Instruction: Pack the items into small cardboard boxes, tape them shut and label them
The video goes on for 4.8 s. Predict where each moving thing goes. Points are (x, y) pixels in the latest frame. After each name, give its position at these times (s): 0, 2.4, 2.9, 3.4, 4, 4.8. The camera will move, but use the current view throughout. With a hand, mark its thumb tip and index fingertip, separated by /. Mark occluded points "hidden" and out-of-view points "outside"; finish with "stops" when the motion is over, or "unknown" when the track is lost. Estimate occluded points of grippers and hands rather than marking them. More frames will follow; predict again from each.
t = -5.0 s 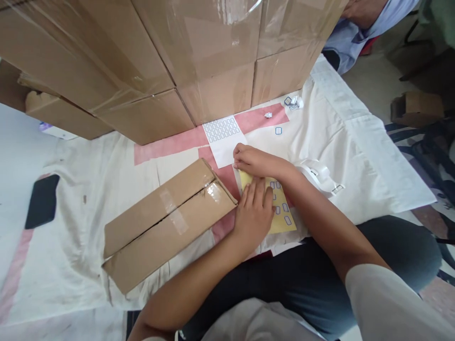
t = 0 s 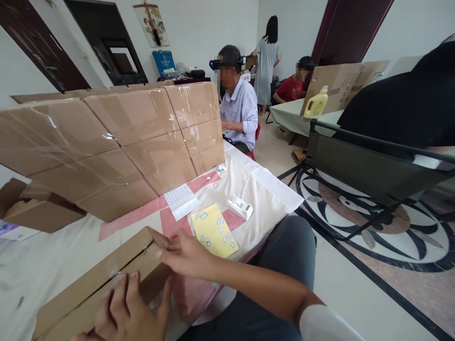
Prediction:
taped cardboard box: (107, 289) (157, 244) (251, 160) (232, 144) stops
cardboard box with black writing: (39, 207) (39, 207) (39, 207) (39, 207) (31, 203) outside
purple tissue pack: (13, 230) (13, 230) (13, 230) (13, 230) (11, 222) outside
right hand: (157, 255)/(167, 238) (197, 258)/(201, 212) (249, 168)/(264, 155) (214, 148)/(227, 131) (4, 225)/(20, 209) (54, 265)/(61, 268)

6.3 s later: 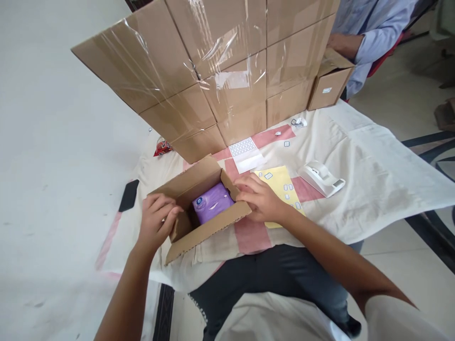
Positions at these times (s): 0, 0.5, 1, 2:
left hand: (176, 208)/(181, 213) (183, 207)/(189, 210) (185, 201)/(176, 178) (197, 237)/(197, 212)
right hand: (244, 203)/(238, 203) (250, 216)/(235, 210) (242, 219)/(247, 222) (331, 171)/(330, 173)

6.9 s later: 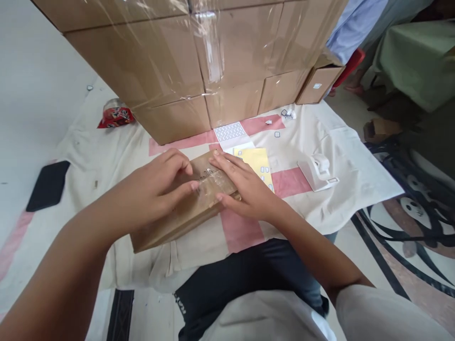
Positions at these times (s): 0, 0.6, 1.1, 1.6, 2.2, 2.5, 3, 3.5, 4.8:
cardboard box with black writing: (186, 201) (186, 193) (191, 192) stops
larger blue-bordered label: (239, 160) (239, 160) (239, 160) (239, 160) (239, 160) (237, 160) (236, 165) (239, 170) (229, 177)
strip of clear tape: (199, 180) (202, 177) (202, 200) stops
right hand: (216, 197)/(208, 156) (219, 192)/(215, 153) (240, 188)/(239, 144) (248, 171)/(242, 174) (247, 174)/(242, 177) (247, 174)/(240, 177) (246, 176)/(240, 178) (250, 175)/(244, 180) (255, 169)/(259, 171)

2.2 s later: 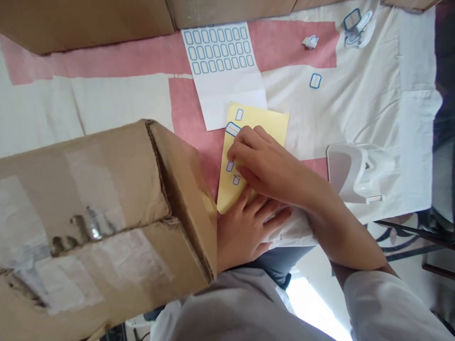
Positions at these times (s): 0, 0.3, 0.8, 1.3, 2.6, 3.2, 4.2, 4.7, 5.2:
cardboard box with black writing: (103, 227) (103, 227) (103, 227) (103, 227) (103, 227) (103, 227) (103, 227) (103, 227) (65, 284)
yellow label backing sheet: (252, 156) (255, 157) (252, 157) (255, 156) (253, 159) (281, 157) (271, 119) (264, 134) (264, 134)
small white label: hidden hidden hidden hidden (262, 214) hidden (262, 189) (295, 140) (229, 170)
larger blue-bordered label: (233, 129) (226, 130) (224, 141) (228, 156) (206, 170) stops
left hand: (274, 241)/(292, 209) (274, 241)/(292, 209) (276, 241)/(293, 208) (273, 240)/(291, 209) (274, 211)/(259, 180) (288, 204)/(272, 181) (260, 192)/(262, 198) (275, 219)/(274, 221) outside
right hand: (242, 162)/(231, 166) (240, 163)/(228, 166) (239, 167)/(227, 168) (246, 165)/(233, 173) (259, 166)/(266, 169) (288, 198)/(279, 201) (300, 114)/(315, 103) (285, 143)/(298, 153) (229, 170)/(222, 175)

